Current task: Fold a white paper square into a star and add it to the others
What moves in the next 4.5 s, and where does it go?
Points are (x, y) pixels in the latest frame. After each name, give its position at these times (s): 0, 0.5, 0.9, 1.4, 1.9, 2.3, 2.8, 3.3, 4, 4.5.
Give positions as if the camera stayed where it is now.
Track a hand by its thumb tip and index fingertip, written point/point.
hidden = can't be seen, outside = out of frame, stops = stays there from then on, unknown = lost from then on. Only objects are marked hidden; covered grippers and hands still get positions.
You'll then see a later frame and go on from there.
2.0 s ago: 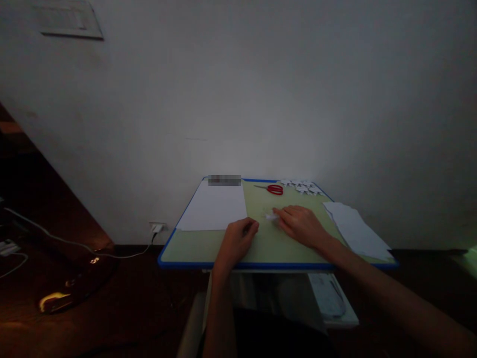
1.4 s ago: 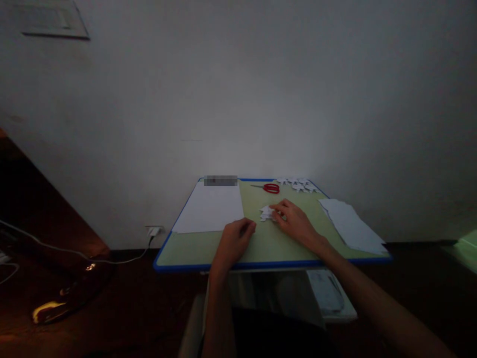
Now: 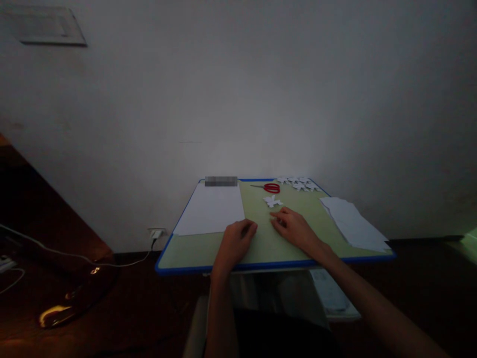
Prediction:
white paper star: (272, 202) (272, 197) (273, 209) (273, 209) (268, 213) (267, 213) (258, 217) (258, 216) (249, 222) (276, 209)
left hand: (256, 224)/(258, 231) (255, 224)/(258, 232) (255, 225)/(258, 231) (255, 225)/(258, 231) (255, 225)/(258, 231) (255, 225)/(258, 231) (247, 216)/(250, 221) (223, 209)/(229, 210) stops
right hand: (274, 219)/(269, 215) (275, 199)/(272, 199) (282, 205)/(281, 210) (284, 212)/(275, 209) (287, 213)/(278, 211) (281, 213)/(269, 210) (285, 213)/(274, 211) (270, 216)/(259, 215) (256, 223)/(250, 214) (276, 212)/(276, 209)

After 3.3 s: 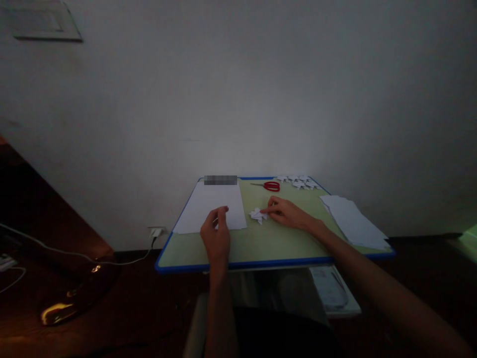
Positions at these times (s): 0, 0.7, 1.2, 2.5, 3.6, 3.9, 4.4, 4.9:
white paper star: (258, 215) (248, 221) (276, 208) (290, 183) (287, 186) stops
white paper sheet: (212, 204) (212, 204) (212, 204) (212, 204) (208, 203) (206, 204) (205, 195) (189, 206)
right hand: (269, 215)/(259, 213) (256, 222)/(249, 212) (276, 211)/(276, 208) (276, 191)/(286, 189) (233, 224)/(227, 216) (231, 218)/(227, 210) (227, 217)/(220, 196) (222, 214)/(211, 203)

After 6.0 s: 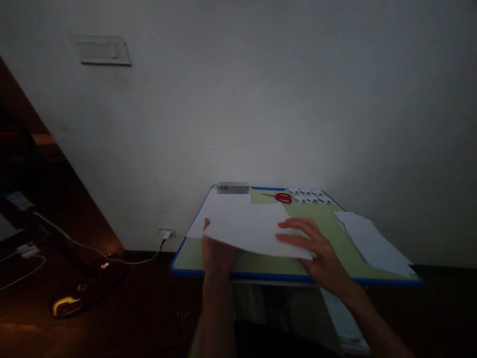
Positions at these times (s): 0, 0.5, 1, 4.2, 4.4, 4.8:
white paper sheet: (253, 227) (303, 257) (327, 240) (385, 254) (368, 251) (338, 244)
left hand: (213, 213)/(229, 213) (270, 231)/(249, 212) (287, 229)/(263, 203) unknown
right hand: (287, 245)/(273, 237) (349, 313)/(322, 289) (335, 221)/(336, 210) (374, 221)/(367, 219) (357, 232)/(352, 222) (338, 268)/(322, 260)

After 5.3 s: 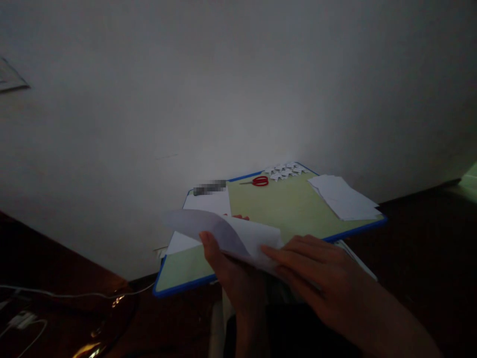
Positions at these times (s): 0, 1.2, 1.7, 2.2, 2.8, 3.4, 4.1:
white paper sheet: (235, 241) (289, 243) (291, 250) (290, 252) (287, 251) (289, 266) (287, 268)
left hand: (205, 234)/(227, 217) (256, 217)/(240, 210) (252, 217)/(241, 210) (253, 218)/(241, 210) (249, 217)/(239, 210) (205, 223)/(217, 217) (193, 229)/(203, 226)
right hand: (284, 266)/(258, 253) (316, 226)/(305, 209) (313, 229)/(304, 219) (312, 229)/(304, 220) (314, 232)/(300, 222) (317, 244)/(302, 244) (317, 249)/(303, 247)

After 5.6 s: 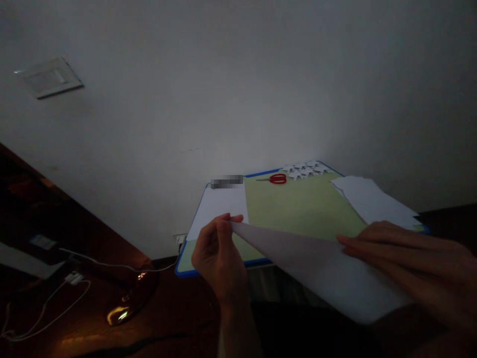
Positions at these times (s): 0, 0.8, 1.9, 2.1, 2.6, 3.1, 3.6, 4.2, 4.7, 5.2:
white paper sheet: (324, 266) (323, 265) (326, 272) (327, 273) (331, 281) (325, 275) (328, 266) (334, 277) (341, 289) (338, 282)
left hand: (223, 220)/(225, 219) (230, 222)/(231, 212) (235, 218)/(232, 218) (232, 217)/(231, 219) (228, 218)/(230, 222) (227, 215)/(226, 218) (232, 213)/(237, 213) (245, 211)/(251, 228) stops
right hand: (366, 258)/(342, 245) (369, 261)/(346, 247) (369, 259)/(345, 247) (371, 258)/(347, 247) (369, 260)/(342, 251) (352, 251)/(332, 242) (366, 248)/(343, 243) (367, 248)/(344, 243) (364, 251)/(340, 247) (365, 243)/(343, 240)

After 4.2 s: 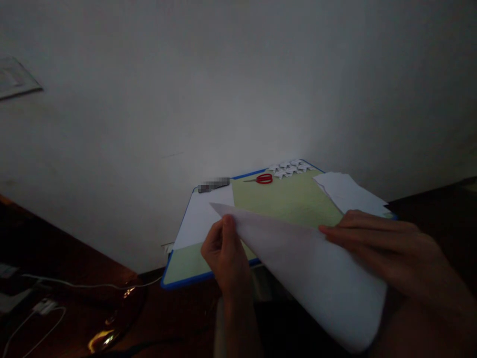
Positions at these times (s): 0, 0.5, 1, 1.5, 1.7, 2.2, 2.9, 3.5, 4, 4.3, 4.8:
white paper sheet: (313, 270) (319, 279) (317, 273) (316, 273) (320, 269) (314, 263) (313, 257) (313, 257) (309, 255) stops
left hand: (230, 215)/(237, 230) (227, 216)/(236, 227) (229, 216)/(240, 227) (239, 219)/(242, 227) (240, 218)/(248, 224) (251, 222)/(249, 222) (252, 219)/(253, 218) (256, 221)/(258, 228) (262, 224)/(261, 232) (255, 222)/(259, 226) (263, 226)/(262, 237)
right hand: (340, 239)/(320, 237) (338, 242)/(318, 241) (338, 234)/(320, 234) (340, 233)/(322, 232) (341, 229)/(327, 225) (342, 228)/(330, 224) (343, 223)/(331, 217) (342, 220)/(329, 214) (337, 218)/(330, 210) (334, 215)/(326, 207) (334, 215)/(327, 207)

